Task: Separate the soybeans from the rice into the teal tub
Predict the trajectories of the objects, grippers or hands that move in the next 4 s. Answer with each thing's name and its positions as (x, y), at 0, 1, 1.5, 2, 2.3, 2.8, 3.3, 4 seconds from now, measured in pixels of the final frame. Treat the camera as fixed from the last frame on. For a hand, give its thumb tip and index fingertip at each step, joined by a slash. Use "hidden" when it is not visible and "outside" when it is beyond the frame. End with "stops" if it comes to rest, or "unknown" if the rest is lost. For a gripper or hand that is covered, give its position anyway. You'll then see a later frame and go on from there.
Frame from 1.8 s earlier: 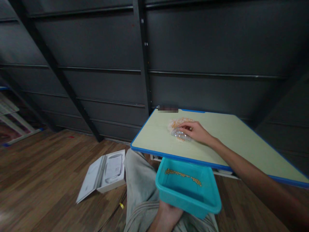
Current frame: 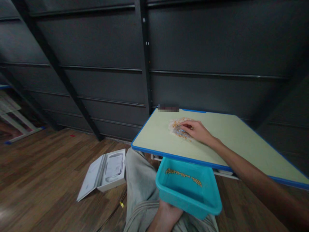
teal plastic tub: (188, 186) (188, 186) (188, 186) (188, 186) (185, 184) (179, 180) (175, 178) (172, 177)
clear plastic protractor: (181, 131) (179, 135) (178, 138) (178, 142) (177, 145) (176, 149) (167, 137) (168, 136)
left hand: (175, 176)/(181, 181) (175, 176)/(181, 180) (176, 176)/(181, 178) (174, 174)/(185, 176) (171, 174)/(181, 173) (164, 170)/(174, 165) (158, 171)/(170, 166) (154, 167)/(167, 162)
right hand: (182, 127)/(178, 127) (180, 132)/(176, 132) (179, 134)/(175, 134) (177, 139)/(173, 137) (176, 142)/(173, 139) (176, 148)/(172, 145) (167, 134)/(165, 132) (167, 132)/(165, 131)

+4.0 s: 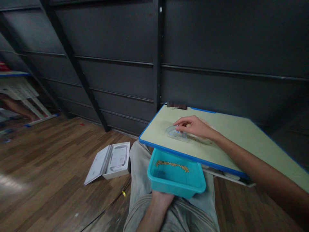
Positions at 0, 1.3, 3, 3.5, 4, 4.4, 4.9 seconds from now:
teal plastic tub: (176, 174) (195, 184) hidden (196, 185) stops
clear plastic protractor: (176, 133) (195, 134) (193, 143) (193, 149) (191, 137) (196, 130) (200, 126)
left hand: (159, 162)/(173, 159) (176, 165)/(189, 160) unknown
right hand: (176, 129)/(174, 128) (196, 131)/(193, 130) (193, 139)/(189, 137) (193, 146)/(188, 143) (191, 135)/(187, 133) (197, 126)/(193, 125) (203, 121)/(198, 120)

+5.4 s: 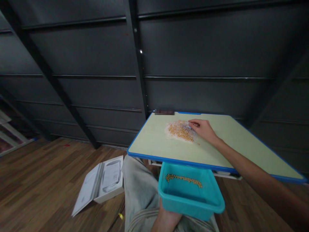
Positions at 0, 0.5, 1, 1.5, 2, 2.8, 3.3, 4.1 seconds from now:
clear plastic protractor: (189, 128) (188, 130) (185, 131) (184, 132) (182, 134) (181, 139) stops
right hand: (189, 124)/(187, 122) (187, 125)/(185, 125) (186, 127)/(183, 126) (184, 129)/(181, 128) (183, 131)/(180, 130) (181, 135)/(177, 134) stops

